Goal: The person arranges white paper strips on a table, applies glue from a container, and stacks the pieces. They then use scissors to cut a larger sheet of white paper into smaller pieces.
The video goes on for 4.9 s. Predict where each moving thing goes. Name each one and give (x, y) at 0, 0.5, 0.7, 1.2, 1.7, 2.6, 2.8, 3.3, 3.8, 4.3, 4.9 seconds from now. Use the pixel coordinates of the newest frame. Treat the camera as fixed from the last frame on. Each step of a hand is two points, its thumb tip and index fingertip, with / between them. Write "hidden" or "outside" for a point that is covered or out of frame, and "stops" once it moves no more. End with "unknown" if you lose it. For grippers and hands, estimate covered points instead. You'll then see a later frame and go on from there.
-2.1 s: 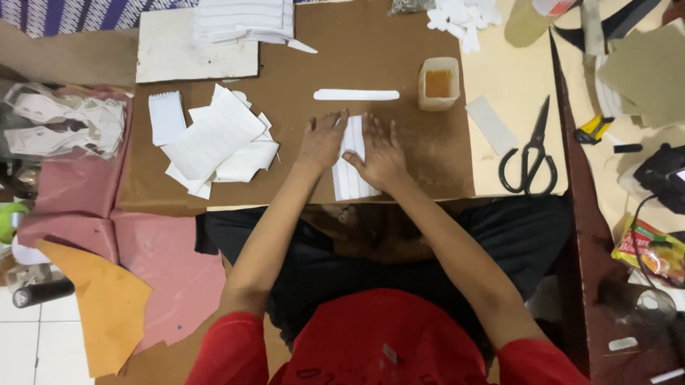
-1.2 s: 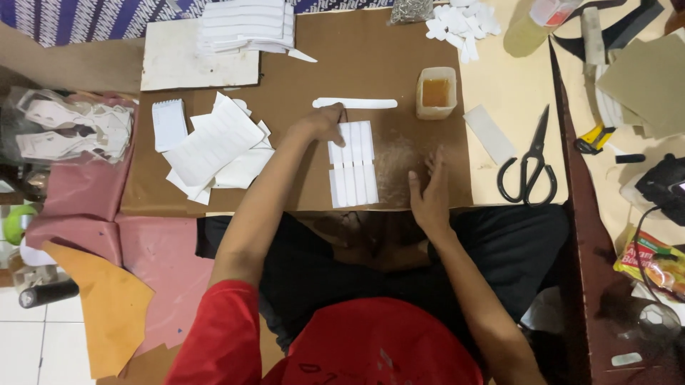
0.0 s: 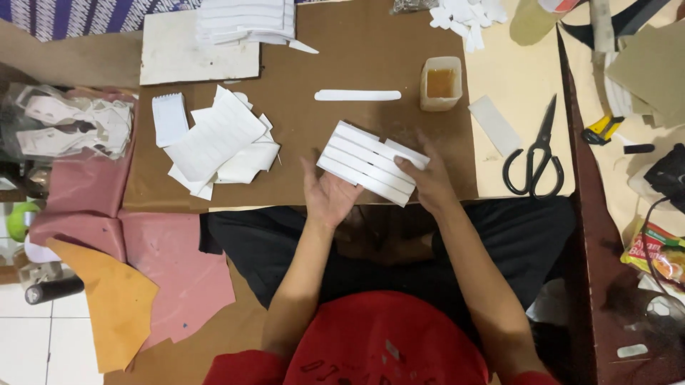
white panel of glued strips: (371, 163) (366, 189) (366, 159) (378, 162) (353, 154) (232, 24) (237, 12) (220, 7) hidden hidden hidden
stack of white strip panels: (247, 20) (247, 20) (247, 20) (247, 20) (247, 20) (247, 20) (247, 20) (226, 13) outside (345, 14) (348, 27)
left hand: (303, 156)/(341, 143) (379, 170)/(366, 131) (340, 119)/(313, 88) (345, 168)/(331, 166) (356, 162)/(344, 157) (239, 23)/(234, 48) (230, 11)/(232, 11) outside/(222, 22) outside (350, 11)/(332, 19) (325, 11)/(344, 16)
right hand: (396, 157)/(417, 133) (379, 173)/(406, 117) (400, 153)/(435, 125) (405, 172)/(442, 150) (380, 170)/(416, 142) (392, 174)/(410, 152) (393, 168)/(410, 148) (389, 171)/(407, 148) (403, 169)/(424, 153) (395, 167)/(415, 148) (396, 168)/(413, 149)

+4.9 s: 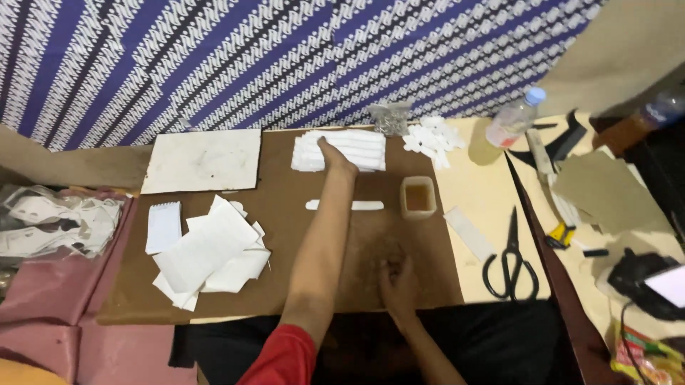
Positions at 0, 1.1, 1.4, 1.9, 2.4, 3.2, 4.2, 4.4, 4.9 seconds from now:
pile of white paper scraps: (217, 265) (217, 265) (217, 265) (217, 265) (217, 265) (217, 265) (217, 265) (217, 265) (204, 235)
large white paper sheet: (205, 246) (205, 246) (205, 246) (205, 246) (205, 246) (205, 246) (205, 246) (205, 246) (205, 224)
left hand: (322, 139)/(335, 141) (393, 283)/(397, 269) (391, 283)/(393, 271) (384, 277)/(387, 269) (384, 278)/(387, 271) (380, 279)/(385, 273) (319, 255)/(325, 277) (271, 267)/(270, 255) (195, 242)/(175, 256)
right hand: (386, 267)/(399, 249) (420, 300)/(431, 285) (425, 290)/(428, 272) (436, 293)/(431, 276) (439, 295)/(434, 279) (462, 287)/(448, 273) (376, 256)/(380, 253) (324, 262)/(328, 256) (227, 221)/(249, 222)

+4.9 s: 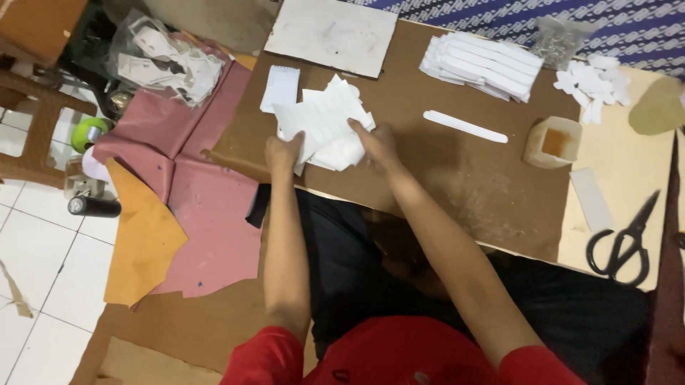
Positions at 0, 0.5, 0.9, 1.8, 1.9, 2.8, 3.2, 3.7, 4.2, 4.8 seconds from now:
pile of white paper scraps: (326, 130) (336, 127) (390, 135) (637, 226) (680, 220) stops
large white paper sheet: (321, 120) (333, 123) (368, 126) (441, 162) (435, 163) (543, 149) (546, 164) (542, 190) stops
large black scissors: (632, 235) (632, 235) (632, 235) (629, 241) (628, 240) (541, 288) (490, 263) (494, 256) (497, 255) (498, 249)
left hand: (303, 134)/(281, 142) (310, 138)/(299, 131) (343, 130)/(325, 128) (424, 170)/(401, 141) (415, 158)/(405, 145) (525, 187)/(526, 157) (527, 203)/(535, 156) (523, 222)/(532, 180) (521, 223)/(529, 181) (522, 228)/(530, 186)
right hand: (349, 123)/(363, 131) (335, 133)/(357, 123) (379, 140)/(402, 133) (596, 256)/(633, 250) (610, 252)/(646, 255) (567, 300)/(535, 296) (502, 285)/(486, 280) (515, 268)/(493, 270) (519, 269)/(497, 291) (535, 275)/(491, 261)

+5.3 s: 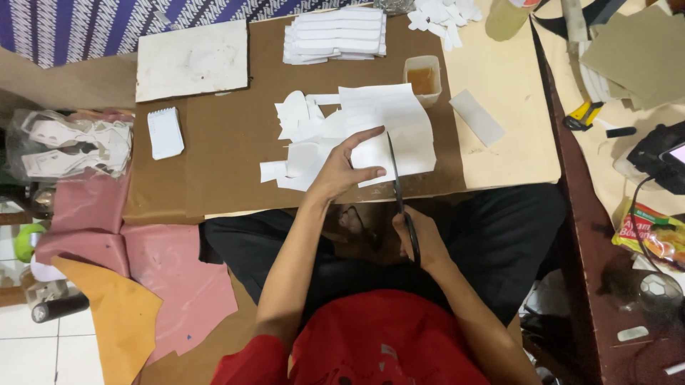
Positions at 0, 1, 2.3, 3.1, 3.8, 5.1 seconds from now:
large white paper sheet: (386, 132) (382, 133) (354, 109) (349, 135) (349, 135) (354, 142)
large black scissors: (399, 195) (396, 196) (402, 211) (391, 207) (397, 206) (404, 199)
left hand: (386, 175)/(380, 132) (383, 177)/(374, 132) (356, 139)/(342, 103) (385, 190)/(386, 185) (389, 190)/(386, 176) (338, 147)/(325, 140)
right hand: (398, 208)/(397, 232) (411, 212)/(377, 213) (444, 223)/(374, 234) (431, 245)/(372, 213) (453, 222)/(367, 221) (402, 217)/(403, 220)

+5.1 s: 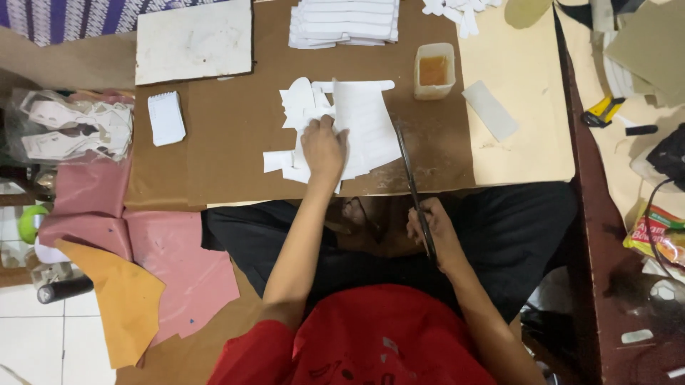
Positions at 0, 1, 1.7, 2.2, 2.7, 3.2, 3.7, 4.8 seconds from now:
large white paper sheet: (364, 128) (343, 131) (341, 101) (343, 101) (373, 120) (367, 123) (353, 102) (338, 130)
large black scissors: (414, 190) (402, 194) (400, 195) (387, 196) (394, 192) (396, 195) (397, 205) (388, 176)
left hand: (346, 133)/(333, 125) (338, 140)/(326, 133) (344, 131)/(339, 100) (352, 137)/(345, 98) (373, 168)/(363, 114) (374, 175)/(367, 117) (352, 131)/(330, 85) (369, 166)/(373, 150)
right hand: (411, 209)/(412, 211) (404, 213)/(395, 218) (404, 218)/(393, 218) (404, 224)/(385, 230) (406, 221)/(374, 210) (394, 225)/(392, 234) (464, 238)/(372, 227) (518, 241)/(517, 211)

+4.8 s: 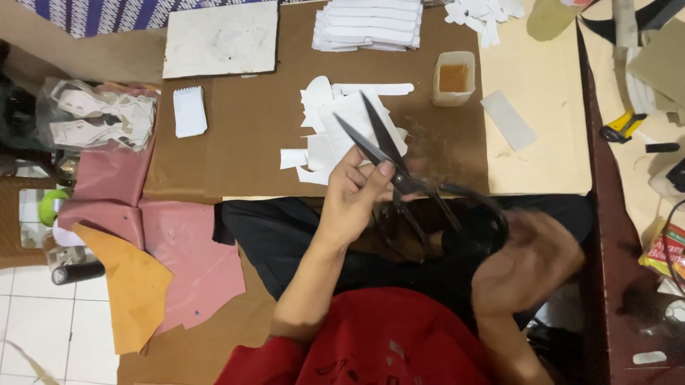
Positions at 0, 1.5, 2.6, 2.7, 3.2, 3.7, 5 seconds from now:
large white paper sheet: (362, 130) (362, 130) (362, 135) (367, 133) (385, 97) (419, 130) (418, 171)
large black scissors: (405, 180) (419, 201) (416, 212) (420, 207) (411, 208) (416, 192) (417, 197)
left hand: (387, 169)/(391, 154) (415, 174)/(416, 173) (346, 149)/(330, 142) (342, 137)/(336, 134) (368, 130)/(366, 96) (404, 170)/(395, 131) (413, 170)/(404, 132)
right hand: (533, 249)/(533, 219) (480, 280)/(409, 253) (413, 245)/(409, 233) (422, 238)/(407, 237) (422, 232)/(399, 235) (428, 211)/(395, 226) (419, 212)/(398, 202)

